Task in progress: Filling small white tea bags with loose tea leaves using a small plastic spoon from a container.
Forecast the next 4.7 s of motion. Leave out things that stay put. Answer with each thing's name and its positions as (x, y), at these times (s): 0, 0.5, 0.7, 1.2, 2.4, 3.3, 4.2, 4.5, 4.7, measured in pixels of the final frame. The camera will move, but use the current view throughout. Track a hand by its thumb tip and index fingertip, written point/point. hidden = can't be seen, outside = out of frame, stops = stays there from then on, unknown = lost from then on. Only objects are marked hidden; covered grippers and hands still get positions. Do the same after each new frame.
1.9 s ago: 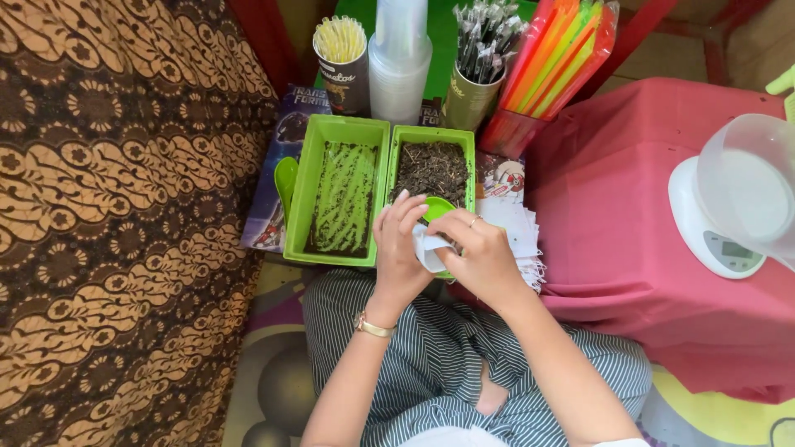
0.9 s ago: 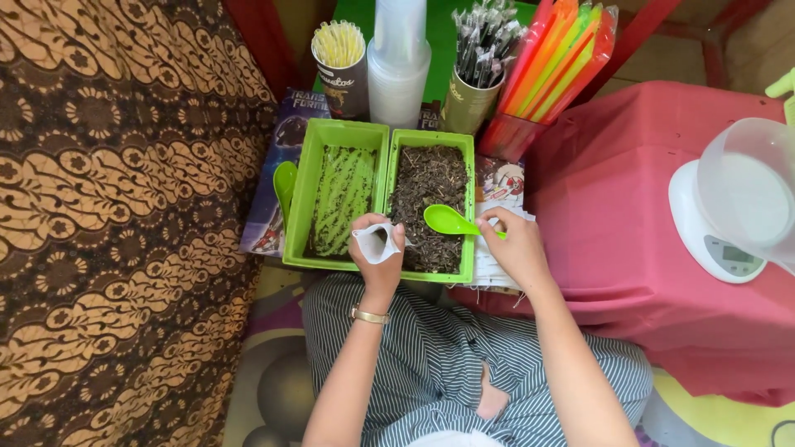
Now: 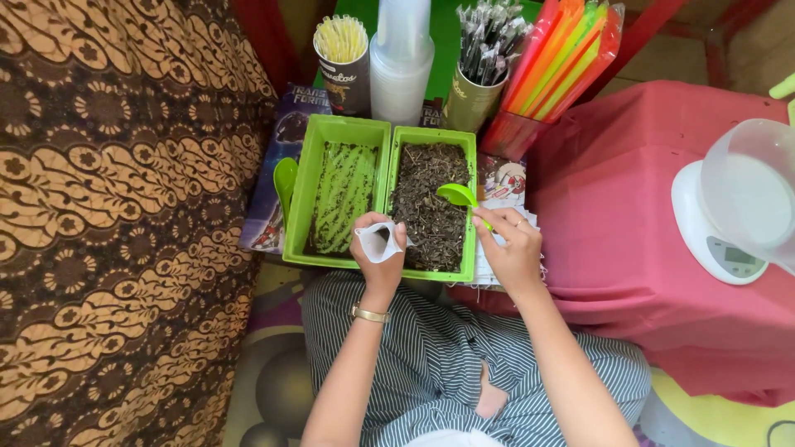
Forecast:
small white tea bag: (379, 241) (380, 241) (380, 242) (380, 242) (430, 221) (400, 224) (449, 224) stops
green plastic spoon: (467, 200) (459, 219) (455, 219) (466, 217) (475, 208) (453, 216) (446, 209) stops
left hand: (403, 220)/(386, 220) (403, 221)/(387, 220) (404, 221)/(388, 220) (404, 222)/(388, 221) (450, 229)/(431, 206) (444, 223)/(369, 207) (450, 265)/(436, 218) (454, 267)/(448, 246) (456, 266)/(446, 249)
right hand: (475, 219)/(473, 210) (474, 228)/(469, 224) (471, 228)/(465, 224) (496, 219)/(492, 213) (490, 233)/(485, 229) (479, 234)/(476, 224) (466, 240)/(465, 238) stops

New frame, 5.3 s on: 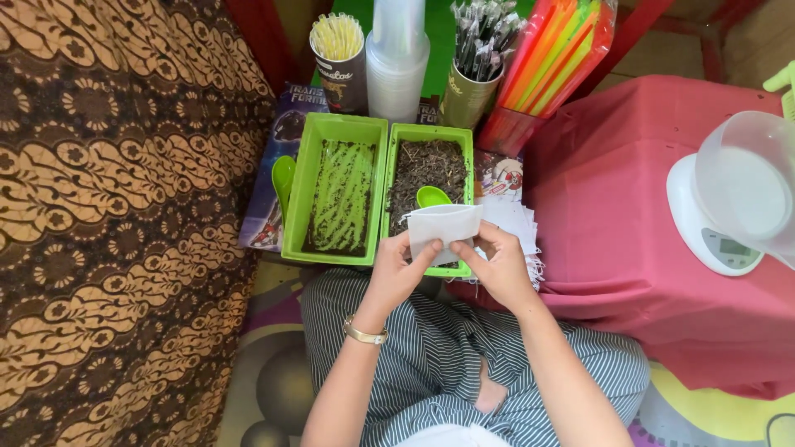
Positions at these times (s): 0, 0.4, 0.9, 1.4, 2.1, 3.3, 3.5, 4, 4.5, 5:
left hand: (441, 244)/(440, 244) (434, 239)/(434, 243) (443, 256)/(433, 242) (445, 257)/(437, 238) (445, 258)/(435, 248) (430, 246)/(419, 214) (432, 246)/(418, 198) (419, 240)/(408, 203) (423, 240)/(419, 234) (420, 239)/(418, 230)
right hand: (447, 246)/(448, 236) (448, 241)/(447, 238) (453, 239)/(451, 230) (446, 245)/(445, 230) (446, 249)/(446, 237) (452, 246)/(450, 239) (457, 242)/(457, 234) (453, 235)/(457, 227) (474, 223)/(483, 200) (467, 221)/(471, 217)

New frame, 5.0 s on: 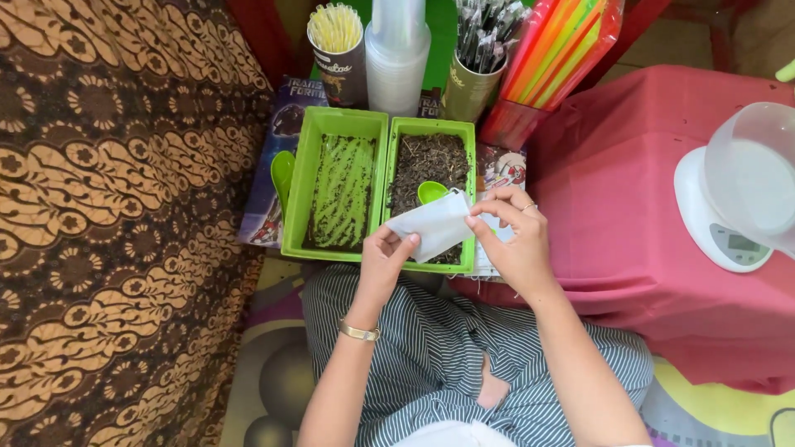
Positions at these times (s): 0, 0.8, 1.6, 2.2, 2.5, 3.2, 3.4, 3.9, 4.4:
small white tea bag: (432, 225) (393, 236) (385, 241) (385, 241) (385, 240) (387, 233) (389, 228) (405, 219) (400, 216)
green plastic spoon: (434, 194) (450, 206) (464, 193) (452, 198) (450, 207) (469, 201) (469, 207) (448, 208) (484, 183)
left hand: (420, 235)/(417, 226) (359, 217)/(371, 214) (351, 218)/(369, 215) (353, 218)/(369, 214) (352, 218)/(368, 214) (348, 218)/(364, 216) (348, 216)/(368, 213) (369, 211)/(396, 211) (367, 216)/(401, 220)
right hand: (468, 216)/(471, 212) (466, 222)/(463, 202) (493, 200)/(487, 189) (464, 217)/(457, 206) (469, 216)/(462, 207) (509, 202)/(504, 196) (520, 209)/(514, 201) (483, 233)/(476, 229) (539, 196)/(529, 189)

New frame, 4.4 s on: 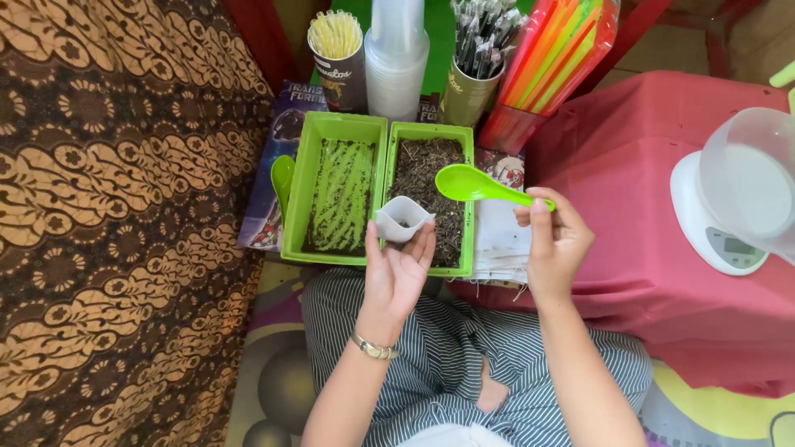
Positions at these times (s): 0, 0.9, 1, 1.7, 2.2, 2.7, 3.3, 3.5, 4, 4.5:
small white tea bag: (401, 220) (430, 236) (435, 231) (444, 227) (428, 222) (417, 226) (425, 220) stops
green plastic spoon: (484, 187) (435, 195) stops
left hand: (368, 219)/(402, 224) (394, 226)/(422, 230) (400, 226)/(425, 229) (448, 261)/(436, 238) (436, 246)/(428, 241) (425, 239)/(422, 239) (434, 251)/(423, 232) (433, 250)/(424, 230) (437, 257)/(428, 242) (418, 244)/(419, 235)
right hand: (538, 201)/(529, 194) (440, 247)/(436, 225) (446, 240)/(441, 228) (460, 231)/(455, 232) (439, 240)/(440, 227) (442, 239)/(445, 232) (447, 231)/(444, 230) (446, 231)/(449, 230) (440, 242)/(445, 240) (436, 238)/(435, 230)

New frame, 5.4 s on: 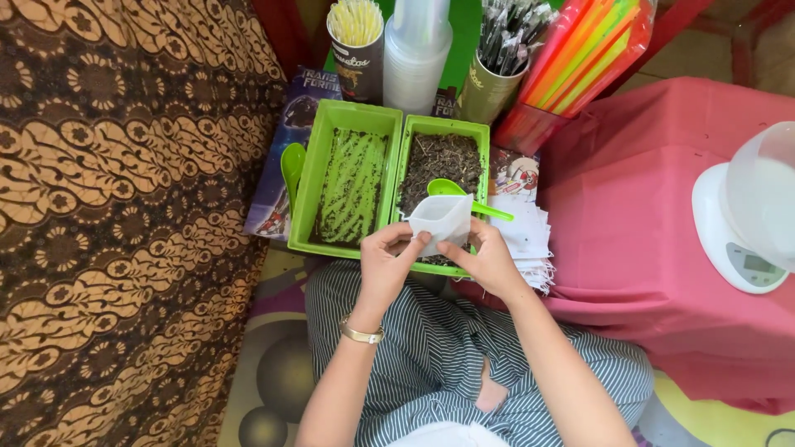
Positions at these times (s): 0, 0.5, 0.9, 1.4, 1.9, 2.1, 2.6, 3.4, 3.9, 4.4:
small white tea bag: (441, 223) (439, 224) (442, 233) (449, 243) (445, 227) (447, 231) (452, 224) (442, 221) (443, 223) (447, 210)
left hand: (426, 235)/(425, 232) (427, 239)/(423, 234) (426, 250)/(426, 242) (427, 247)/(425, 244) (426, 242)/(422, 216) (424, 241)/(416, 217) (433, 244)/(434, 234) (441, 246)/(433, 231) (438, 245)/(429, 226) (444, 247)/(433, 214)
right hand: (437, 248)/(440, 236) (441, 239)/(443, 234) (442, 236)/(445, 227) (443, 243)/(445, 228) (441, 244)/(444, 237) (443, 241)/(444, 236) (445, 234)/(445, 226) (451, 236)/(451, 227) (453, 239)/(452, 226) (461, 222)/(458, 215)

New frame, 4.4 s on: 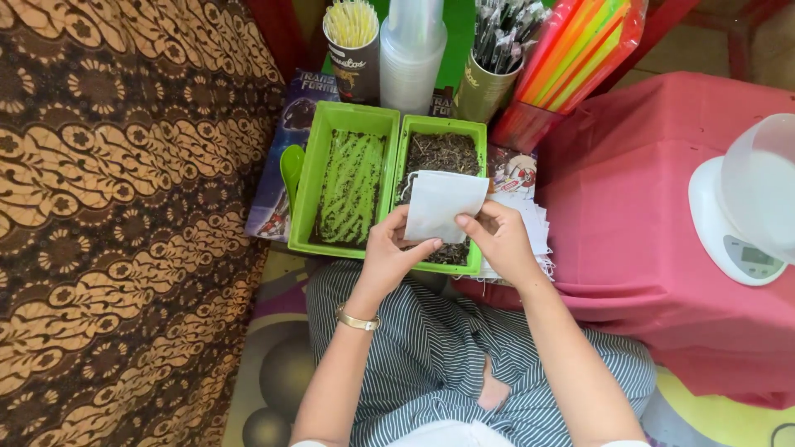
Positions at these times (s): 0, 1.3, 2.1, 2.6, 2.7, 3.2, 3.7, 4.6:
small white tea bag: (445, 207) (433, 233) (425, 245) (424, 238) (429, 235) (399, 219) (393, 215) (392, 210)
left hand: (443, 244)/(431, 212) (437, 230)/(422, 223) (451, 236)/(405, 212) (426, 231)/(415, 207) (428, 233)/(413, 207) (416, 219)/(392, 198) (412, 220)/(385, 197) (412, 218)/(386, 196)
right hand: (459, 220)/(456, 212) (442, 239)/(442, 238) (444, 235)/(438, 234) (430, 251)/(436, 241) (433, 248)/(436, 248) (482, 218)/(484, 199) (489, 217)/(482, 198) (481, 219)/(466, 203)

